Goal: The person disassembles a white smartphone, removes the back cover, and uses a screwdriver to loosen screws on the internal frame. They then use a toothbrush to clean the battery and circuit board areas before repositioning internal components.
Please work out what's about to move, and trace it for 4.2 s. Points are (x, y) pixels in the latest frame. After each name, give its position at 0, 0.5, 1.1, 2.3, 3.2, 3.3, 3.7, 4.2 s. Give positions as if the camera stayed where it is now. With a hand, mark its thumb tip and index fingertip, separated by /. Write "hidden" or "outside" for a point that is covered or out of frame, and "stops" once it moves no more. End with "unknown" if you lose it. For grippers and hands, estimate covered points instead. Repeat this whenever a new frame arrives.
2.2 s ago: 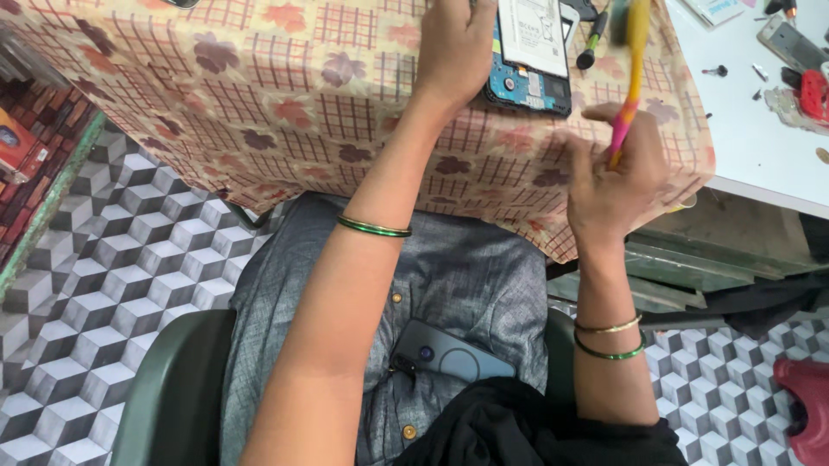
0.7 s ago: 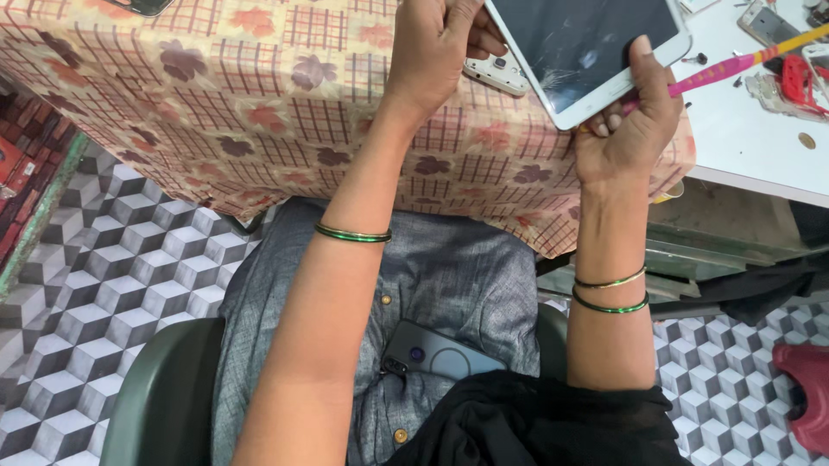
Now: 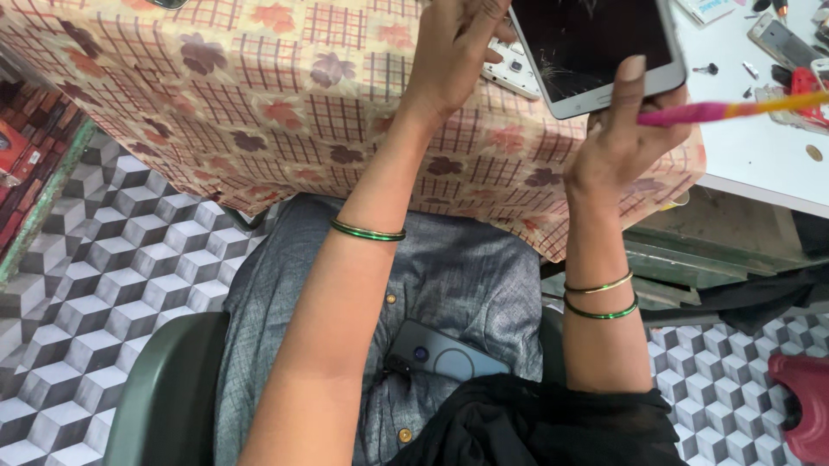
opened white smartphone with exposed battery: (589, 26) (537, 49) (510, 50) (505, 44) (502, 45) (502, 46) (501, 46) (485, 31)
yellow and pink toothbrush: (728, 111) (528, 171) (482, 157) (598, 108) (564, 133) (573, 138) (568, 146) (537, 125)
left hand: outside/(511, 6) (500, 4)/outside (483, 1)/(516, 5) outside/(513, 46) outside/(518, 32) outside/(523, 31) outside/(525, 24) outside
right hand: (633, 63)/(626, 83) (541, 90)/(564, 58) (502, 111)/(539, 61) (612, 163)/(611, 132) (576, 194)/(566, 171) (575, 189)/(571, 169) (570, 204)/(563, 167) (539, 185)/(538, 142)

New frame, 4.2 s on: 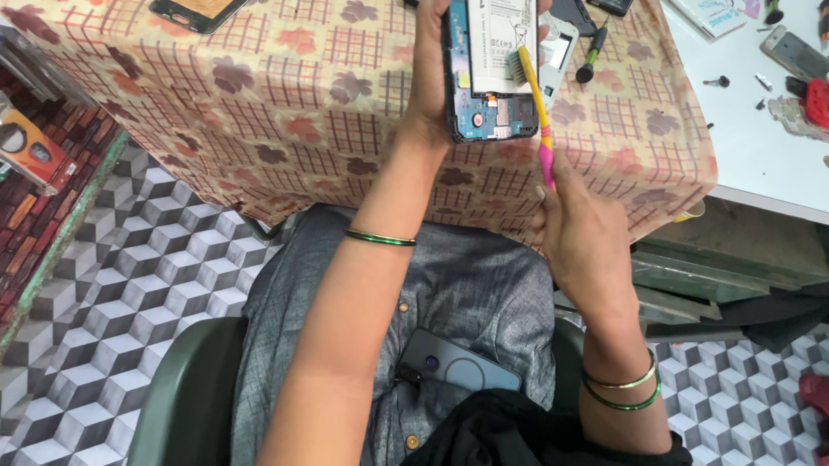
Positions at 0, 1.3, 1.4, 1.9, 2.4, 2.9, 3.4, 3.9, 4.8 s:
opened white smartphone with exposed battery: (495, 49) (488, 54) (483, 53) (480, 58) (473, 53) (472, 51) (473, 55) (477, 55) (486, 57)
yellow and pink toothbrush: (544, 136) (549, 8) (539, 28) (515, 127) (631, 53) (600, 70) stops
left hand: outside (432, 5)/(521, 9) (429, 6)/(521, 8) (423, 3)/outside (407, 13)/outside (409, 6)/outside (416, 12)/outside (424, 13)/outside (443, 17)/(501, 10)
right hand: (547, 193)/(546, 152) (561, 73)/(567, 17) (554, 96)/(561, 42) (544, 173)/(542, 131) (657, 84)/(648, 64) (478, 148)/(488, 109) (459, 148)/(476, 99) (464, 144)/(487, 101) (511, 125)/(513, 99)

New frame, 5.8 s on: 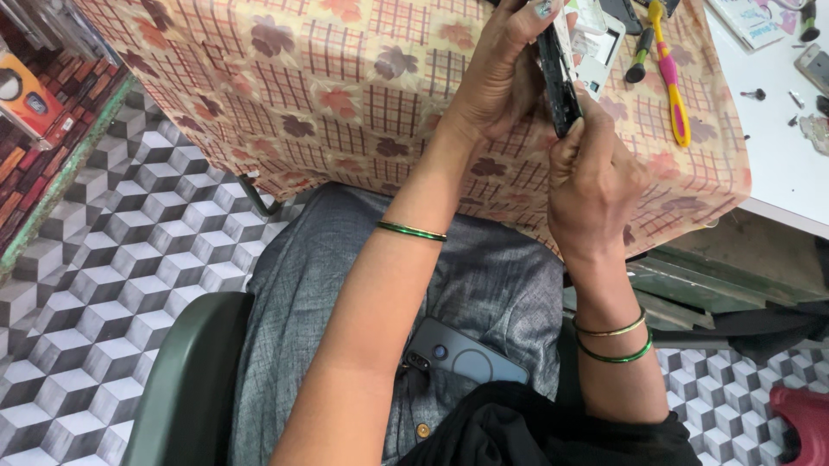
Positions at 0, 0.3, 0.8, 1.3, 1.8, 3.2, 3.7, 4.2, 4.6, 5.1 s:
opened white smartphone with exposed battery: (553, 49) (557, 53) (537, 43) (531, 36) (531, 41) (535, 52) (556, 81) (565, 65) (558, 71) (528, 49)
left hand: (542, 11)/outside (541, 19)/outside (481, 6)/(562, 7) outside outside outside/(593, 3) outside/(580, 20) (475, 50)/(564, 25) (478, 17)/(601, 12) (449, 10)/outside
right hand: (576, 118)/(584, 99) (598, 112)/(596, 95) (547, 122)/(568, 102) (595, 113)/(610, 88) (553, 130)/(583, 99) (638, 71)/(636, 60) unknown

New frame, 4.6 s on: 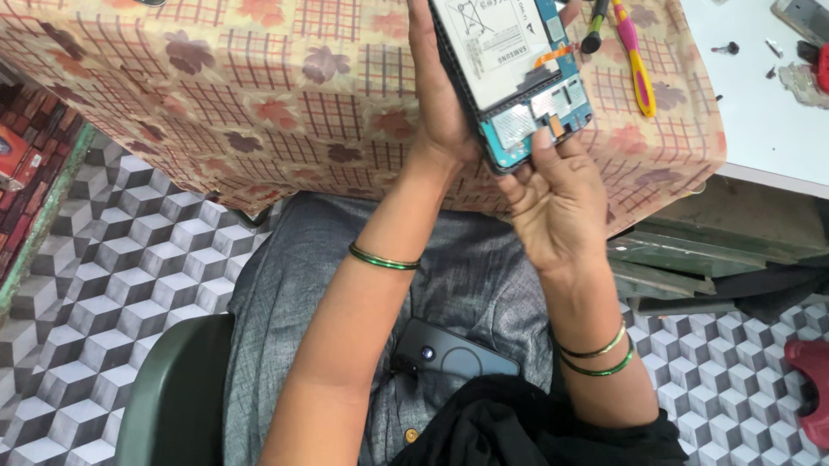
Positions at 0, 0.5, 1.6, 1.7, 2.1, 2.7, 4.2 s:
opened white smartphone with exposed battery: (499, 52) (462, 32) (466, 41) (465, 39) (462, 41) (457, 38) (460, 53)
black and green screwdriver: (597, 19) (597, 19) (599, 195) (594, 187) (559, 202) (514, 191) (500, 220)
left hand: (406, 4)/outside (371, 1)/outside (383, 14)/outside (380, 13)/outside (380, 15)/outside (374, 18)/outside (377, 31)/outside
right hand: (545, 125)/(533, 103) (642, 33)/(629, 32) (627, 192)/(655, 190) (619, 185)/(646, 185) (553, 212)/(580, 207) (520, 201)/(531, 200) (499, 241)/(497, 207)

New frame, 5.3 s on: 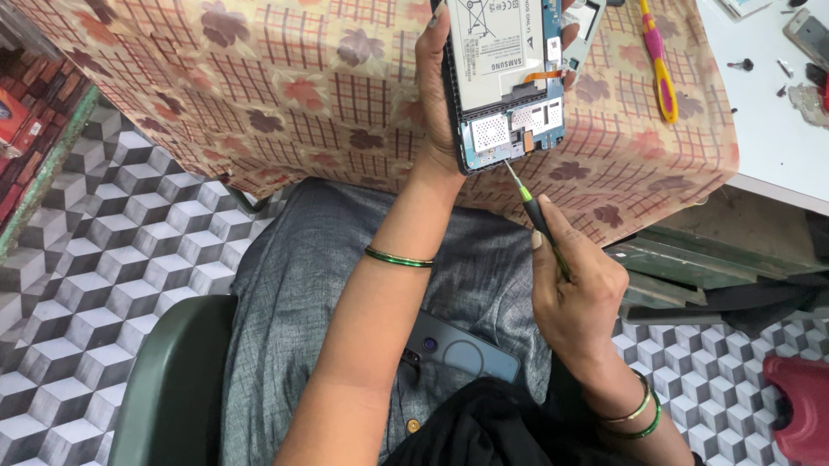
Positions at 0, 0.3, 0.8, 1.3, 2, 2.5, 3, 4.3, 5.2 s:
black and green screwdriver: (538, 220) (534, 218) (523, 212) (532, 210) (525, 237) (526, 240) (508, 239) (522, 238) (507, 237)
left hand: (432, 19)/outside (437, 22)/(539, 3) (428, 23)/(529, 1) (429, 16)/outside (432, 23)/outside (435, 44)/outside (442, 41)/(534, 2) (449, 45)/(542, 8) (443, 46)/(533, 6)
right hand: (536, 234)/(545, 198) (534, 230)/(542, 195) (521, 227)/(530, 196) (533, 220)/(544, 183) (528, 253)/(531, 213) (529, 259)/(530, 216) (509, 258)/(510, 216) (525, 257)/(524, 215) (506, 254)/(512, 215)

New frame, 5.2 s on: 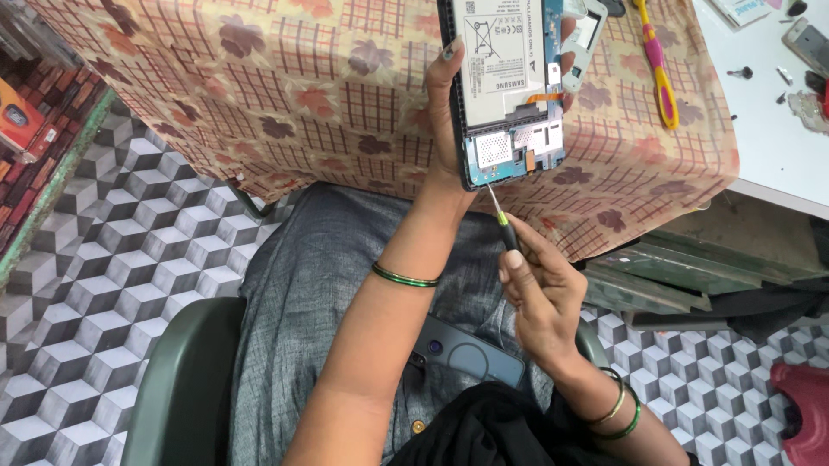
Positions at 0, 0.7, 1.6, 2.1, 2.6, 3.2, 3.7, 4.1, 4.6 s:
opened white smartphone with exposed battery: (503, 62) (496, 72) (486, 100) (496, 111) (497, 117) (495, 111) (503, 123) (502, 120) (498, 118)
black and green screwdriver: (510, 238) (587, 205) (599, 208) (565, 261) (550, 264) (542, 265) (548, 275) (533, 270) (517, 278)
left hand: (448, 53)/(535, 15) (435, 47)/(534, 21) (421, 93)/(526, 72) (433, 101)/(533, 86) (439, 111)/(536, 93) (436, 114)/(533, 96) (455, 130)/(544, 115) (458, 136)/(539, 119) (454, 137)/(536, 119)
right hand: (510, 255)/(515, 216) (559, 196)/(584, 175) (594, 207)/(588, 181) (563, 276)/(564, 244) (551, 286)/(555, 249) (547, 268)/(527, 243) (550, 286)/(543, 248) (543, 293)/(530, 250) (523, 285)/(511, 253)

